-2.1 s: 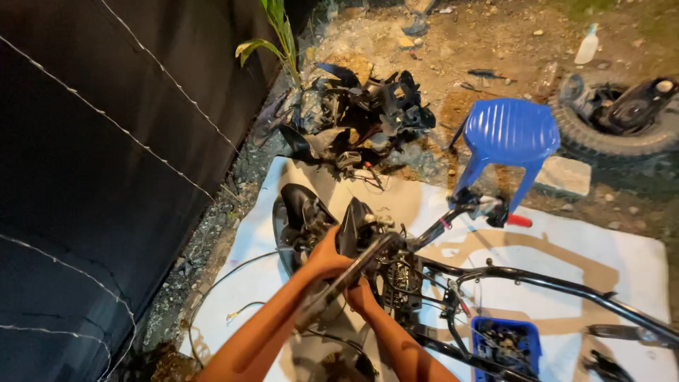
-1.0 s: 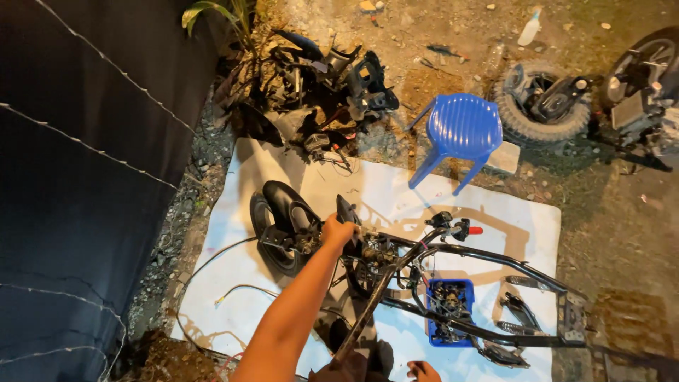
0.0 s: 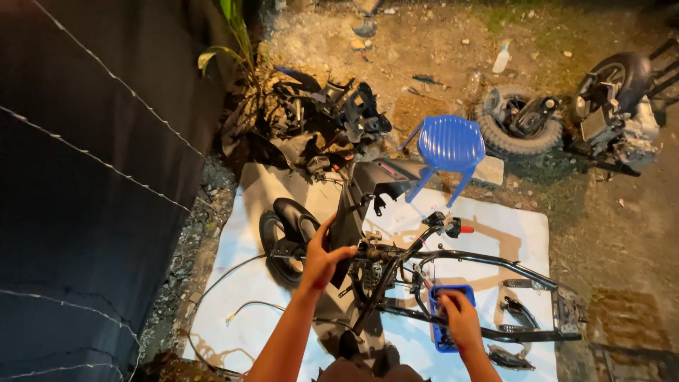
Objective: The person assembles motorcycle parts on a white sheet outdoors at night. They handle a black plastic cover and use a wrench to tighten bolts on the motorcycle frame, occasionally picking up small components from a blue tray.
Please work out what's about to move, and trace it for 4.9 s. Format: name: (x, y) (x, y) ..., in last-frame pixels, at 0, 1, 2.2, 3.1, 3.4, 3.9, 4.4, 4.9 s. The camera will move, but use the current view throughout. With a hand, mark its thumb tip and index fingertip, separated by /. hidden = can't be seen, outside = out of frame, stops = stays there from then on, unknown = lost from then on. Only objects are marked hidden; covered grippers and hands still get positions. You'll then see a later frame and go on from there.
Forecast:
black plastic motorcycle cover: (358, 202) (284, 260) (318, 293) (343, 307) (353, 318) (361, 314) (351, 325) (343, 310)
left hand: (354, 251)/(340, 215) (315, 303)/(285, 286) (273, 363)/(279, 313) (312, 318)/(309, 305) (318, 299)/(317, 303) (326, 308)/(330, 324) (328, 329)/(330, 335) (314, 337)/(316, 321)
right hand: (445, 298)/(441, 295) (410, 270)/(406, 269) (298, 333)/(323, 305) (285, 348)/(305, 332) (297, 357)/(317, 344) (322, 368)/(338, 361) (319, 377)/(342, 375) (310, 346)/(316, 332)

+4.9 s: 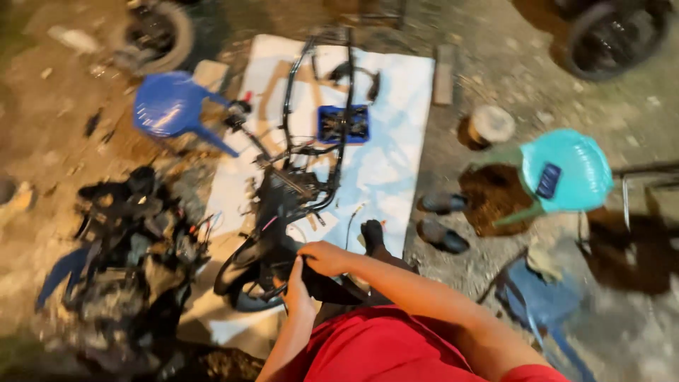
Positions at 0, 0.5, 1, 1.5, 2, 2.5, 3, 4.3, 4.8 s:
black plastic motorcycle cover: (276, 233) (263, 240) (259, 239) (257, 242) (255, 235) (254, 234) (249, 229) (253, 223) (246, 220)
left hand: (297, 259)/(287, 259) (278, 257)/(270, 257) (285, 261)/(259, 256) (253, 256)/(242, 255) (238, 242)/(237, 236) (239, 243)/(234, 236) (260, 240)/(249, 239) (270, 237)/(256, 239) (273, 232)/(264, 228)
right hand: (308, 262)/(298, 257) (291, 255)/(290, 250) (289, 246)/(283, 247) (289, 243)/(282, 246) (279, 245)/(268, 240) (276, 244)/(265, 232) (282, 230)/(266, 226) (279, 212)/(269, 211) (263, 222)/(252, 220)

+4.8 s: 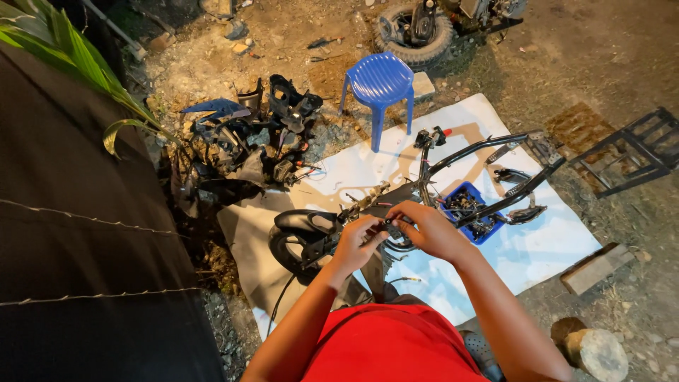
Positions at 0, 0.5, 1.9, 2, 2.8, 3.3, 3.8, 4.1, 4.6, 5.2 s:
left hand: (388, 235)/(384, 225) (384, 228)/(388, 221) (381, 229)/(388, 218) (380, 228)/(387, 218) (391, 233)/(391, 216) (385, 239)/(394, 226) (392, 244)/(396, 234) (378, 243)/(382, 237) stops
right hand: (396, 224)/(391, 215) (398, 229)/(402, 222) (407, 220)/(410, 215) (408, 220)/(410, 216) (409, 225)/(412, 220) (408, 237)/(414, 232) (408, 238)/(414, 248) (418, 232)/(424, 240) (434, 228)/(435, 234) (447, 219)/(443, 227)

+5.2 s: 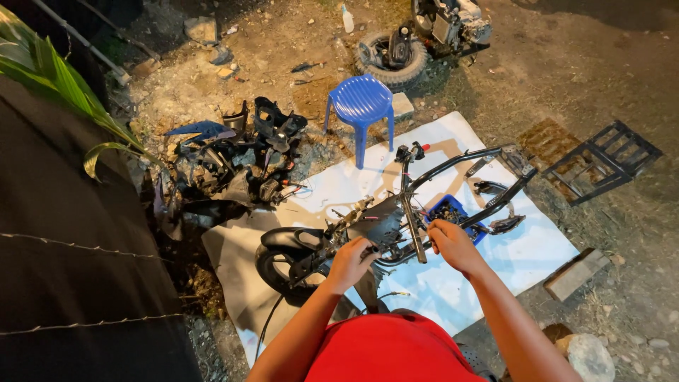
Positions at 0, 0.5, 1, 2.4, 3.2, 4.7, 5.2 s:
black plastic motorcycle cover: (377, 233) (374, 230) (387, 236) (420, 249) (417, 250) (384, 248) (379, 247)
left hand: (377, 255)/(372, 248) (394, 259)/(389, 257) (427, 272)/(427, 267) (474, 328)/(472, 328) (462, 280)/(460, 283) (361, 209)/(367, 212) (354, 200)/(361, 201)
right hand: (431, 230)/(428, 239) (433, 234)/(430, 243) (450, 268)/(445, 270) (493, 352)/(494, 350) (446, 314)/(451, 303) (389, 285)/(391, 262) (372, 304)/(389, 282)

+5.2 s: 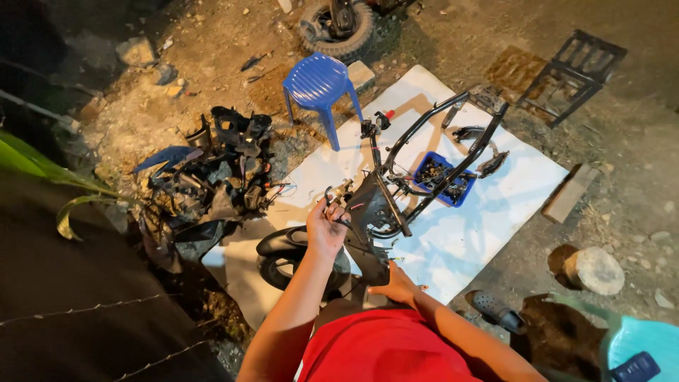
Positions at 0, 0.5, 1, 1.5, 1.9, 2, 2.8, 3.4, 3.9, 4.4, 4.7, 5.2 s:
black plastic motorcycle cover: (361, 236) (355, 225) (341, 220) (337, 209) (344, 199) (346, 198) (357, 201) (383, 214) (391, 213) (388, 222) stops
left hand: (322, 199)/(328, 198) (318, 202)/(323, 203) (332, 205)/(335, 206) (333, 200)/(335, 201) (355, 201)/(357, 202) (358, 201)/(360, 202) (340, 201)/(331, 185) (356, 218)/(360, 206) (377, 211)/(384, 204) (385, 227)/(391, 223) (383, 231)/(384, 224) (378, 230)/(377, 222)
right hand: (370, 291)/(382, 264) (372, 285)/(375, 264) (364, 285)/(367, 261) (364, 279)/(371, 246) (377, 272)/(379, 242) (380, 271)/(381, 242) (391, 271)/(388, 249) (406, 253)/(403, 236) (427, 248)/(414, 230) (428, 266)/(422, 234) (418, 252)/(413, 224) (399, 235)/(419, 241)

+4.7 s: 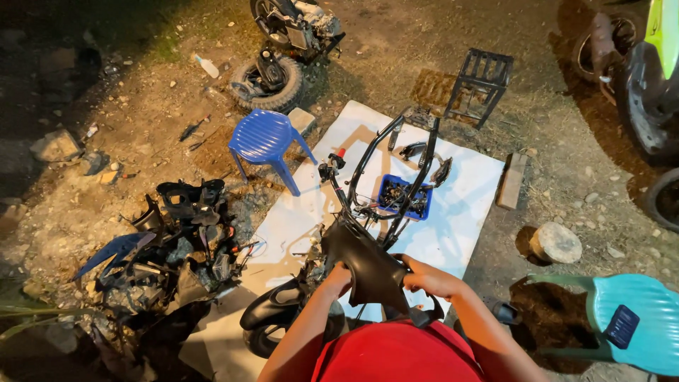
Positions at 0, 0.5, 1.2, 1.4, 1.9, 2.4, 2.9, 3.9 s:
black plastic motorcycle cover: (366, 265) (363, 265) (352, 269) (350, 272) (347, 260) (331, 255) (321, 257) (347, 287)
left hand: (362, 270)/(361, 262) (357, 270)/(354, 262) (346, 283)/(349, 273) (342, 285)/(342, 279) (340, 281)/(342, 274) (334, 276)/(325, 257) (347, 273)/(342, 263) (332, 260)/(334, 254)
right hand: (403, 284)/(389, 257) (381, 274)/(400, 272) (375, 290)/(389, 276) (375, 290)/(392, 277) (370, 288)/(386, 270) (367, 299)/(375, 265) (369, 294)/(368, 267) (366, 308)/(365, 273)

